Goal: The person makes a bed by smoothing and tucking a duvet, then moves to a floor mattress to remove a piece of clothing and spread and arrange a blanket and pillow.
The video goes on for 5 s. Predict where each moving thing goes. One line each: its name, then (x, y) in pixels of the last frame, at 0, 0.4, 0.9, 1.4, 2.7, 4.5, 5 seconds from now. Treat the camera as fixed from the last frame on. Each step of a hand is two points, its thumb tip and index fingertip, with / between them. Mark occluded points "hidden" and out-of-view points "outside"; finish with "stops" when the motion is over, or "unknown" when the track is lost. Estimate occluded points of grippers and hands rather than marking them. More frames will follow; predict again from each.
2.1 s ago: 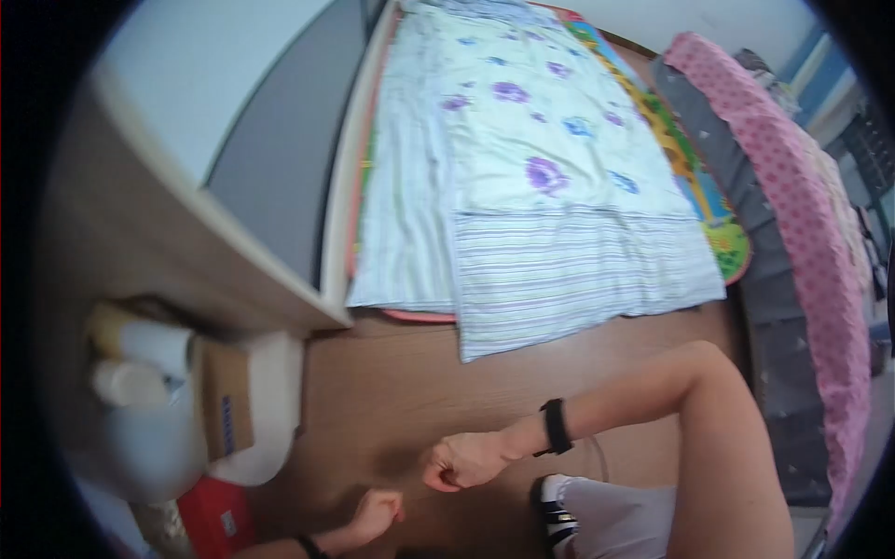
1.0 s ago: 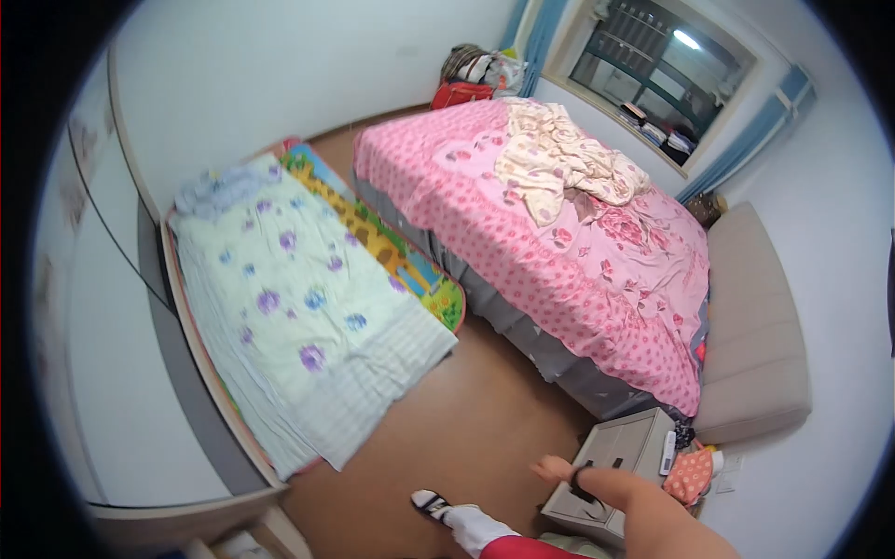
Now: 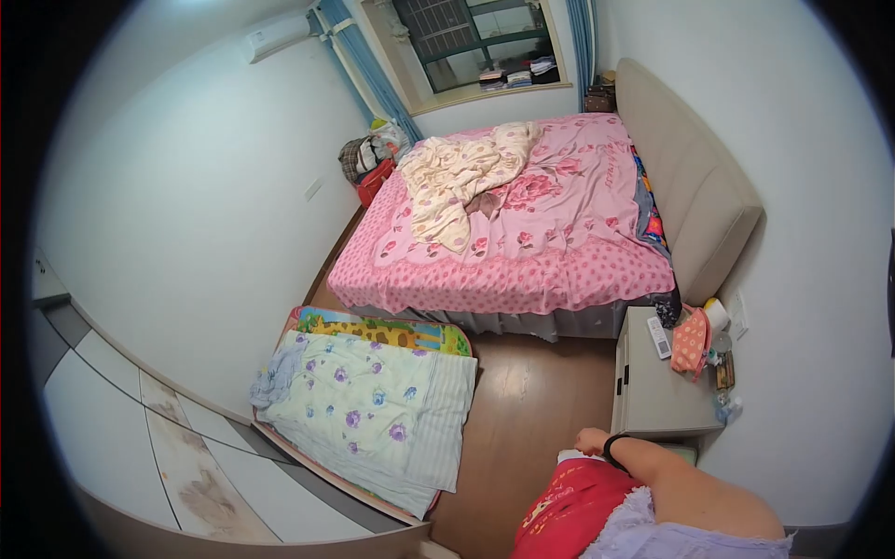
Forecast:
left hand: (471, 556)/(479, 556) (457, 519)/(465, 519) (434, 490)/(442, 491) (406, 458)/(411, 458) (498, 309)/(499, 316) (482, 321)/(486, 324) unknown
right hand: (576, 449)/(581, 451) (560, 426)/(563, 429) (583, 419)/(586, 421) (573, 417)/(573, 424) (663, 318)/(667, 321) (650, 282)/(647, 285) unknown

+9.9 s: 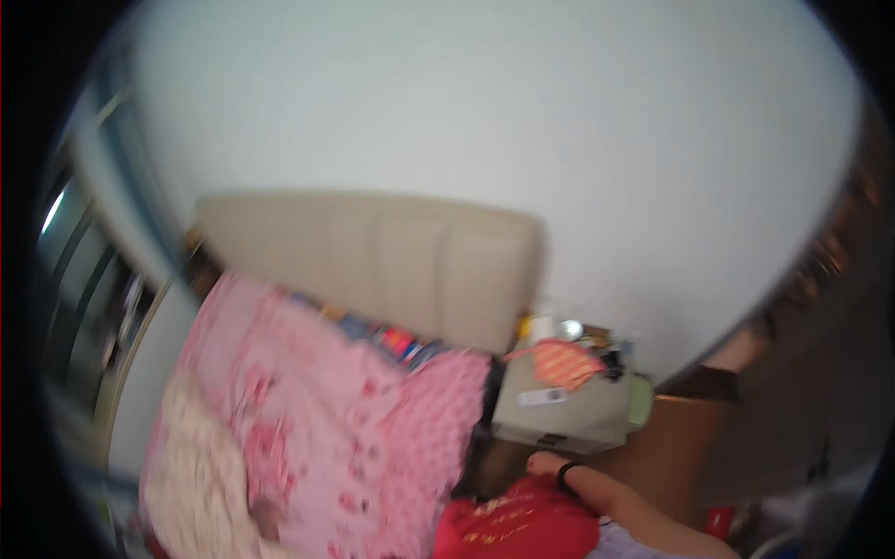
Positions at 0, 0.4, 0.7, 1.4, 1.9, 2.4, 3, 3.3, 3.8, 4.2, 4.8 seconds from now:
blue floral mattress pad: (397, 342) (397, 342) (397, 342) (397, 342) (393, 344) (388, 346) (380, 360) (372, 354) (383, 363) stops
grey bed sheet with white triangles: (366, 335) (366, 335) (366, 335) (388, 353) (372, 398) stops
pink floral bed sheet: (273, 454) (273, 454) (273, 454) (276, 420) (268, 464) stops
left hand: (388, 551)/(394, 549) outside outside (424, 412)/(430, 416) (392, 397)/(399, 399) (425, 362)/(413, 376) (417, 391)/(410, 383) (416, 394)/(411, 387) (415, 397)/(413, 393) stops
right hand: (527, 472)/(527, 470) (481, 443)/(483, 445) (460, 411)/(459, 409) (468, 380)/(460, 367) (449, 382)/(450, 371) (444, 381)/(443, 376) (369, 353)/(377, 337) (365, 364)/(373, 339) (403, 342)/(403, 329) (407, 341)/(408, 337) (411, 342)/(412, 344)

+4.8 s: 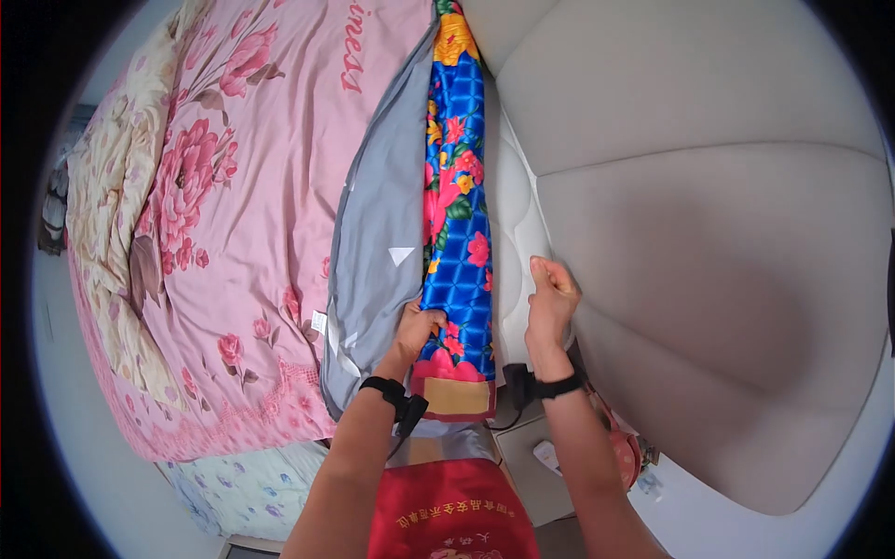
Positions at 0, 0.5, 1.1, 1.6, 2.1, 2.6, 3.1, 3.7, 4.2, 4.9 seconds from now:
blue floral mattress pad: (456, 203) (457, 216) (453, 234) (480, 250) stops
light green trash bin lid: hidden hidden hidden (587, 490) (588, 483) (591, 483) (596, 483) (593, 487) (597, 490) (582, 511)
left hand: (441, 319)/(445, 312) (435, 314)/(440, 313) (439, 341)/(422, 318) (427, 529)/(428, 530) (450, 556)/(449, 557) (454, 556)/(453, 556) (457, 555)/(454, 556) (457, 556)/(454, 556) (455, 556)/(452, 557) (447, 553)/(446, 554)
right hand: (537, 262)/(534, 263) (554, 435)/(546, 427) (539, 550)/(534, 549) (564, 510)/(562, 510) (563, 483)/(560, 482) (551, 486)/(551, 486) (571, 480)/(568, 480) (565, 485)/(580, 470) (563, 481)/(568, 480) (571, 499)/(590, 493)

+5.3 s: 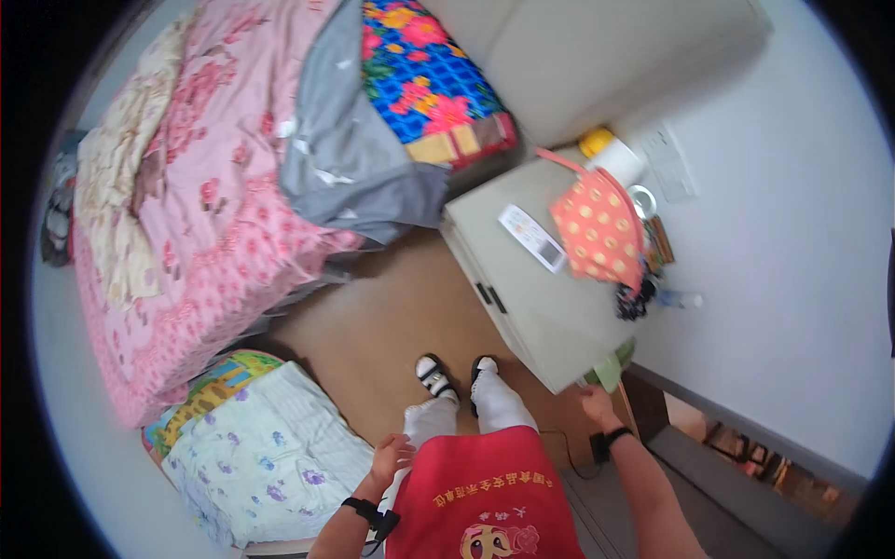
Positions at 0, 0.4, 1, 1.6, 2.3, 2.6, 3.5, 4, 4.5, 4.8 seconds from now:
blue floral mattress pad: (422, 73) (422, 73) (422, 73) (416, 42) (392, 42) (403, 47) (410, 57) (418, 67) (412, 37) (419, 55)
left hand: (404, 439)/(408, 439) (339, 333)/(345, 338) (338, 143)/(326, 113) (395, 88)/(383, 82) (411, 74)/(407, 69) (435, 73)/(435, 69) (452, 40)/(442, 24) (482, 78)/(477, 66) outside outside
right hand: (579, 396)/(582, 391) (457, 381)/(458, 369) (419, 121)/(434, 106) (468, 104)/(487, 97) (426, 97)/(437, 87) (457, 87)/(464, 79) (492, 115)/(495, 116) (502, 130)/(502, 131) (406, 60)/(426, 44) (424, 89)/(449, 68)

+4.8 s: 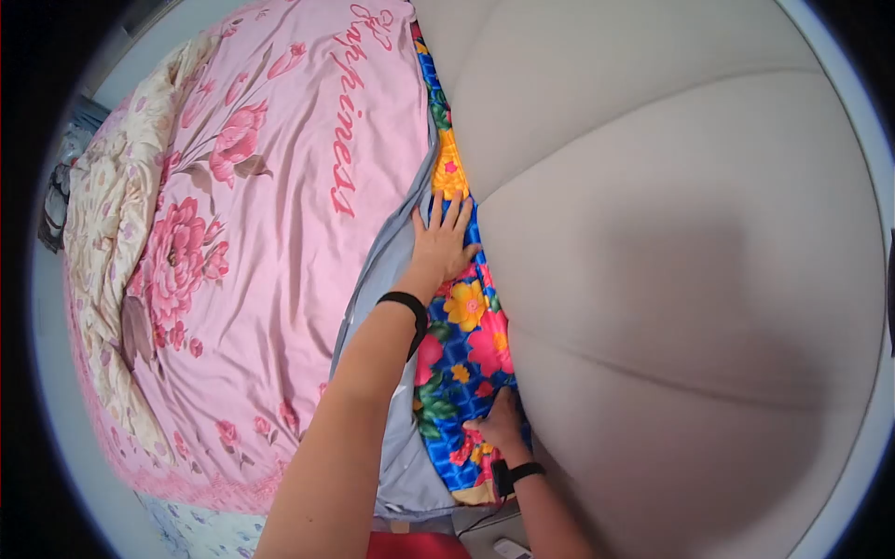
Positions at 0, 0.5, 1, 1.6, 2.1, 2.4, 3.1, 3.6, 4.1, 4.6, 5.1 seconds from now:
blue floral mattress pad: (471, 328) (455, 309) (486, 327) (464, 332) stops
grey bed sheet with white triangles: (400, 426) (400, 426) (400, 426) (379, 378) (381, 379) (380, 382) (370, 368) (353, 403) stops
left hand: (476, 242)/(470, 200) (493, 298)/(488, 262) (391, 439)/(346, 409) (324, 461)/(322, 461) (331, 452)/(321, 448) (331, 452)/(321, 445) (328, 446)/(316, 440) (327, 496)/(309, 483) outside outside outside
right hand: (467, 423)/(501, 390) (465, 420)/(499, 384) (474, 421)/(509, 377) (425, 337)/(438, 321) (401, 294)/(404, 274) (402, 294)/(407, 288) (512, 537)/(501, 519) outside outside outside outside

